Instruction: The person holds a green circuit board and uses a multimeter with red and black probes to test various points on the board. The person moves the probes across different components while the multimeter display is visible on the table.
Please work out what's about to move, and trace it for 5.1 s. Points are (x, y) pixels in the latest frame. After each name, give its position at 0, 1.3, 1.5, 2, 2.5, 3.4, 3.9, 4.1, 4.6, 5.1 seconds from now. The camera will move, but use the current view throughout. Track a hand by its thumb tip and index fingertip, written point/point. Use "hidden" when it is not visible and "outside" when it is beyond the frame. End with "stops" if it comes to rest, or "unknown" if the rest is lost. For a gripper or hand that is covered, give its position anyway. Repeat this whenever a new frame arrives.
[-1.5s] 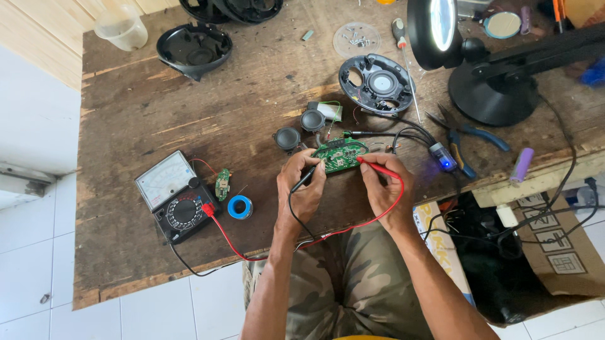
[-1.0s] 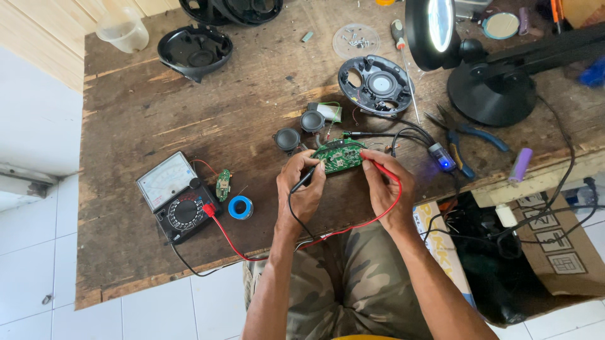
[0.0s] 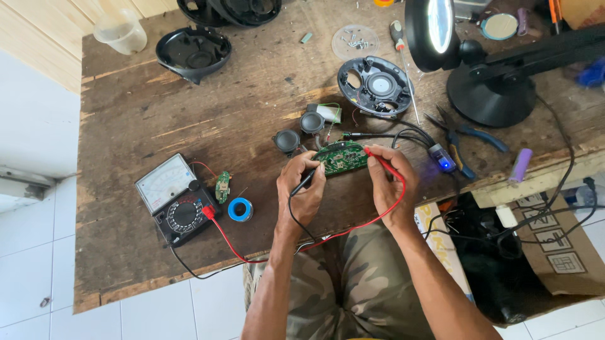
red multimeter probe: (381, 161) (374, 171) stops
right hand: (370, 156)/(368, 151) (364, 167)/(364, 162) (362, 168)/(362, 163) stops

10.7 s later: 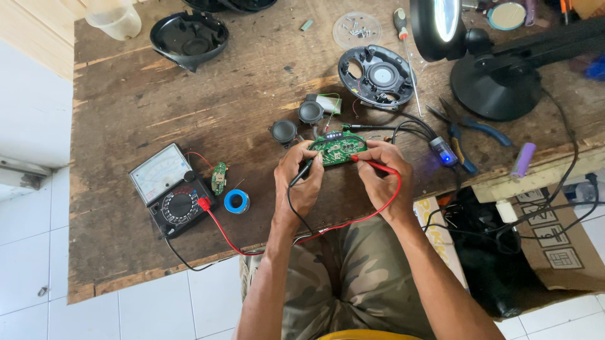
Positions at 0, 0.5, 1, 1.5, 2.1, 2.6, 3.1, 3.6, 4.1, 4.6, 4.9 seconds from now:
green circuit board: (337, 149) (338, 149) (338, 148) (337, 149) (338, 148) (338, 151) (338, 154) (336, 153) (332, 159) (333, 165) (334, 167)
red multimeter probe: (372, 164) (373, 162) (374, 162) (375, 163) (374, 163) (379, 159) (401, 159) (349, 232) (372, 147) (368, 165) (371, 168)
black multimeter probe: (302, 172) (301, 172) (302, 172) (301, 172) (302, 172) (301, 177) (299, 219) (293, 220) (271, 195) (306, 189) (312, 194)
left hand: (319, 156)/(317, 153) (320, 156)/(317, 153) (319, 156)/(316, 154) (318, 156)/(317, 153) (319, 157)/(317, 153) (319, 158)/(316, 156) (311, 202)/(309, 182) (304, 218)/(282, 184) (281, 179)/(283, 169) (317, 177)/(317, 161) (323, 183)/(325, 174)
right hand: (360, 161)/(360, 157) (362, 160)/(361, 155) (362, 161)/(362, 157) (364, 161)/(363, 157) (364, 161)/(363, 157) (368, 156)/(367, 151) (390, 156)/(385, 139) (323, 248)/(326, 223) (360, 160)/(356, 149) (358, 176)/(353, 168) (364, 186)/(352, 162)

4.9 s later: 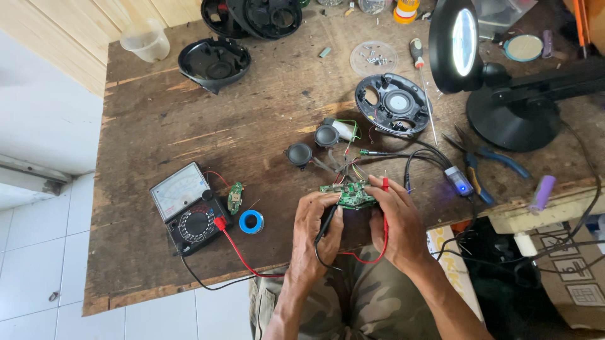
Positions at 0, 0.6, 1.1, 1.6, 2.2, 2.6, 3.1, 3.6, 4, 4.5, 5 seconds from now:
green circuit board: (350, 195) (345, 195) (343, 195) (338, 197) stops
red multimeter probe: (386, 196) (374, 188) (369, 195) (361, 202) (359, 201) (358, 201) (355, 202) (357, 203) (357, 203) (370, 214) (368, 215)
black multimeter probe: (327, 220) (329, 220) (335, 224) (331, 229) stops
left hand: (339, 210)/(340, 201) (344, 210)/(343, 202) (341, 211)/(340, 204) (336, 215)/(336, 212) stops
right hand: (379, 213)/(367, 189) (365, 187)/(362, 181) (360, 193)/(356, 191) (352, 201)/(348, 199) (349, 200)/(347, 200) (349, 200)/(346, 200) (347, 200)/(345, 202) (348, 200)/(345, 202) (347, 201)/(345, 201) (358, 212)/(351, 200) (357, 216)/(350, 207)

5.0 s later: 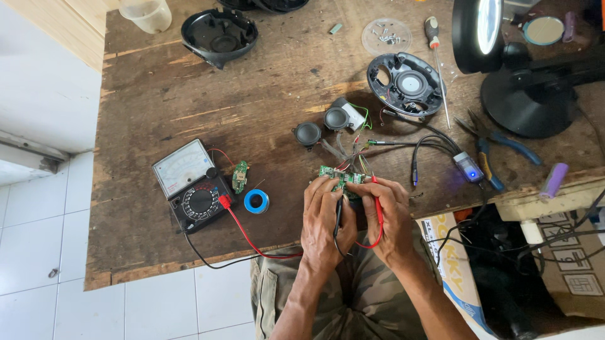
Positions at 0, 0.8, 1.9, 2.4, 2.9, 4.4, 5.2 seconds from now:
green circuit board: (344, 179) (345, 181) (349, 182) (349, 183) (350, 183) (358, 171) (357, 175)
red multimeter probe: (377, 196) (380, 198) (394, 196) (393, 197) (395, 197) (386, 185) (386, 188)
left hand: (345, 196)/(343, 193) (346, 196)/(343, 193) (345, 196)/(343, 193) (345, 196)/(342, 192) (345, 196)/(342, 192) (340, 186)/(344, 167) (344, 191)/(351, 174)
right hand: (366, 197)/(359, 188) (368, 195)/(361, 189) (381, 194)/(374, 186) (382, 194)/(374, 187) (385, 195)/(376, 187) (370, 187)/(364, 180) (368, 190)/(362, 185)

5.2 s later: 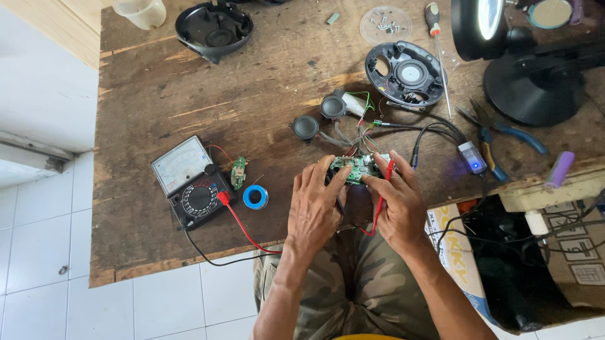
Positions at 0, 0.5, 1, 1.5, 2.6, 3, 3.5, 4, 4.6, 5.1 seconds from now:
red multimeter probe: (386, 181) (386, 182) (386, 182) (385, 181) (387, 181) (386, 182) (387, 180) (400, 187) (403, 174) (401, 179)
black multimeter probe: (337, 203) (337, 202) (337, 203) (341, 204) (342, 207) (334, 192) (336, 192) stops
left hand: (343, 185)/(350, 168) (341, 185)/(336, 158) (340, 184)/(339, 164) (348, 189)/(350, 167) (349, 188)/(350, 171) (361, 189)/(335, 154) (357, 184)/(335, 148) stops
right hand: (367, 184)/(361, 179) (368, 184)/(362, 179) (369, 184)/(363, 179) (369, 183)/(363, 178) (374, 185)/(368, 179) (370, 186)/(364, 182) (372, 184)/(364, 168) (387, 181)/(384, 169) (388, 167)/(383, 162) (389, 174)/(391, 171)

